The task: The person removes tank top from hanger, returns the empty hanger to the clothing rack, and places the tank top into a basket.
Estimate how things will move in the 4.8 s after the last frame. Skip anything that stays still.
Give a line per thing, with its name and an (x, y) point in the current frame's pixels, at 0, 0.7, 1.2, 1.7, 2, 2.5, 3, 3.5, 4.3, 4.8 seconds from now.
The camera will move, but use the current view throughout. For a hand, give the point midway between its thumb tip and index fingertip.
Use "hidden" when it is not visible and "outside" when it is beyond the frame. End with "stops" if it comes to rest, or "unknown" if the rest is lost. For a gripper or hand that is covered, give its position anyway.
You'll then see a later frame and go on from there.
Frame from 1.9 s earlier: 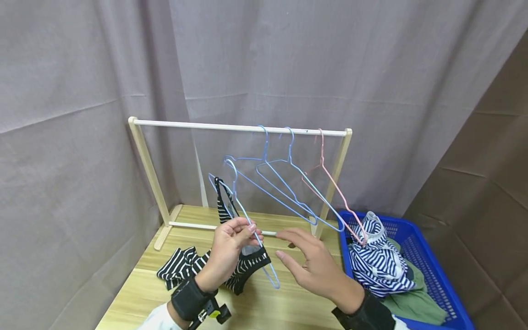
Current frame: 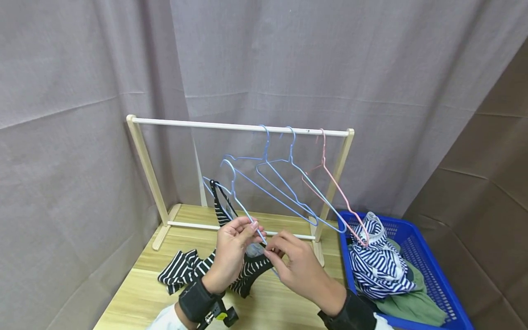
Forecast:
black and white striped tank top: (243, 264) (241, 265) (241, 266) (241, 269) (242, 270) (243, 272) (242, 273) (218, 261) (221, 258) (223, 257)
light blue wire hanger: (243, 222) (239, 217) (239, 216) (240, 217) (241, 217) (250, 228) (255, 239) (257, 243) (259, 249) (259, 253)
left hand: (267, 222) (262, 218) (262, 215) (264, 217) (265, 218) (271, 232) (273, 241) (274, 247) (275, 256) (276, 260)
right hand: (274, 252) (284, 262) (289, 267) (293, 275) (295, 275) (284, 262) (272, 258) (269, 260) (268, 226) (266, 217)

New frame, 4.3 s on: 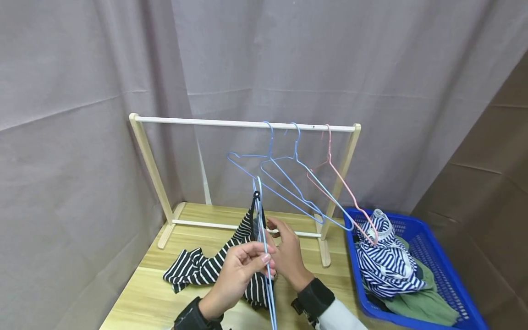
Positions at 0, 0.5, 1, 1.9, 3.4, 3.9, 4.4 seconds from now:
black and white striped tank top: (226, 257) (228, 255) (232, 251) (239, 248) hidden (209, 267) (209, 267)
light blue wire hanger: (265, 247) (265, 251) (264, 251) (258, 250) (254, 244) stops
left hand: (281, 254) (282, 259) (281, 263) (274, 262) (271, 254) stops
right hand: (273, 224) (271, 215) (272, 201) (270, 212) unknown

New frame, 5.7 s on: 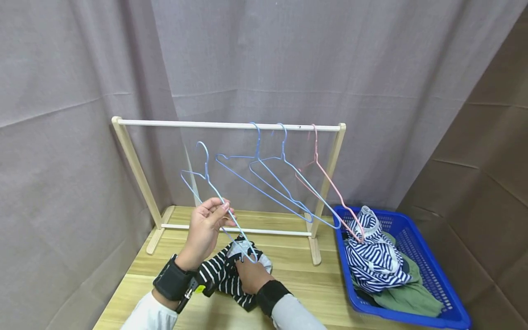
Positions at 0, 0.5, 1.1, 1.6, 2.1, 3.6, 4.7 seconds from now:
light blue wire hanger: (215, 206) (212, 177) (216, 172) (216, 175) (213, 173) stops
left hand: (238, 204) (237, 177) (237, 167) (236, 172) (234, 175) (231, 245) (232, 248)

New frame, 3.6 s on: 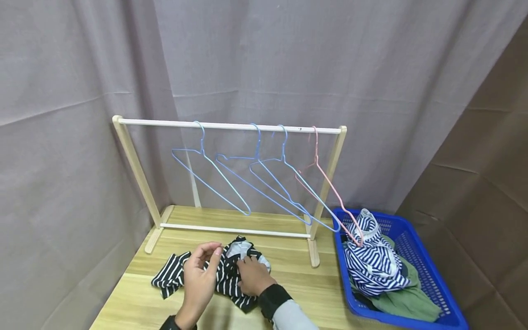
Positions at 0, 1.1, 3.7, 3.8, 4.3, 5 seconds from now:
black and white striped tank top: (224, 273) (225, 268) (423, 221) (421, 222) (398, 242) (387, 266)
right hand: (248, 271) (258, 271) (471, 189) (468, 195) (433, 213) (368, 241)

